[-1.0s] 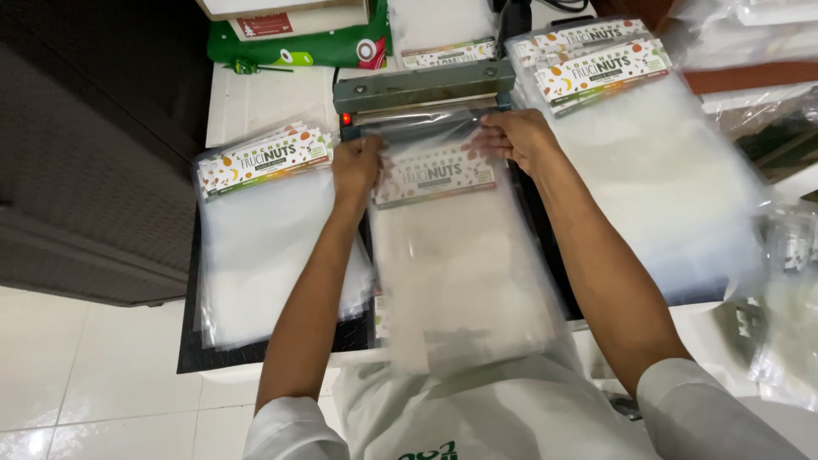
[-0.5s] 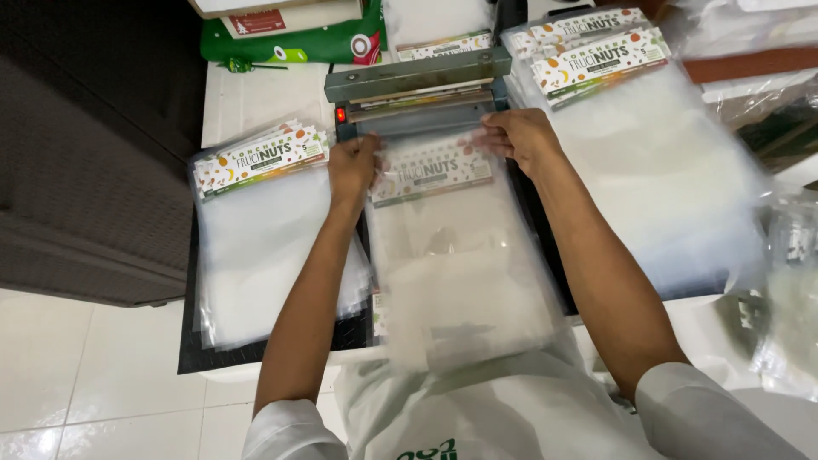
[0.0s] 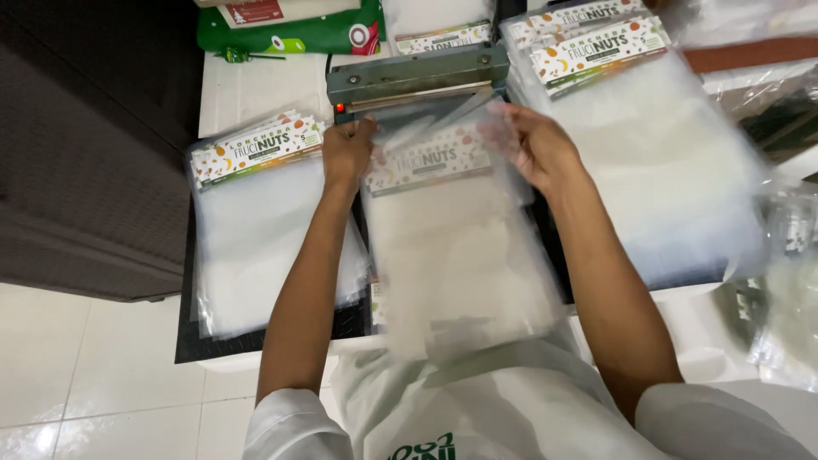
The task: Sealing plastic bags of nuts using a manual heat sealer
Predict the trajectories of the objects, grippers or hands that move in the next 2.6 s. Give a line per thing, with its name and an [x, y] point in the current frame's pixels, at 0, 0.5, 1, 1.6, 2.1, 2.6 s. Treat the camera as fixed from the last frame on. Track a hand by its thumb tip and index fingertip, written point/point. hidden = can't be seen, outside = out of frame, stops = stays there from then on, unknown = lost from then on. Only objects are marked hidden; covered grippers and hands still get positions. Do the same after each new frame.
clear plastic bag with FruciNuts header: [452, 217] [448, 213] [368, 219] [272, 228] stops
clear plastic bag with FruciNuts header: hidden hidden [458, 240] [452, 210] stops
left hand: [373, 122]/[378, 140] [374, 121]/[377, 139] [294, 171]/[286, 180] [379, 149]/[385, 161] [368, 123]/[372, 135] [364, 124]/[367, 135]
right hand: [510, 119]/[492, 108] [476, 178]/[498, 144] [478, 173]/[498, 161] [479, 99]/[480, 109] [484, 107]/[482, 113] [509, 131]/[488, 121]

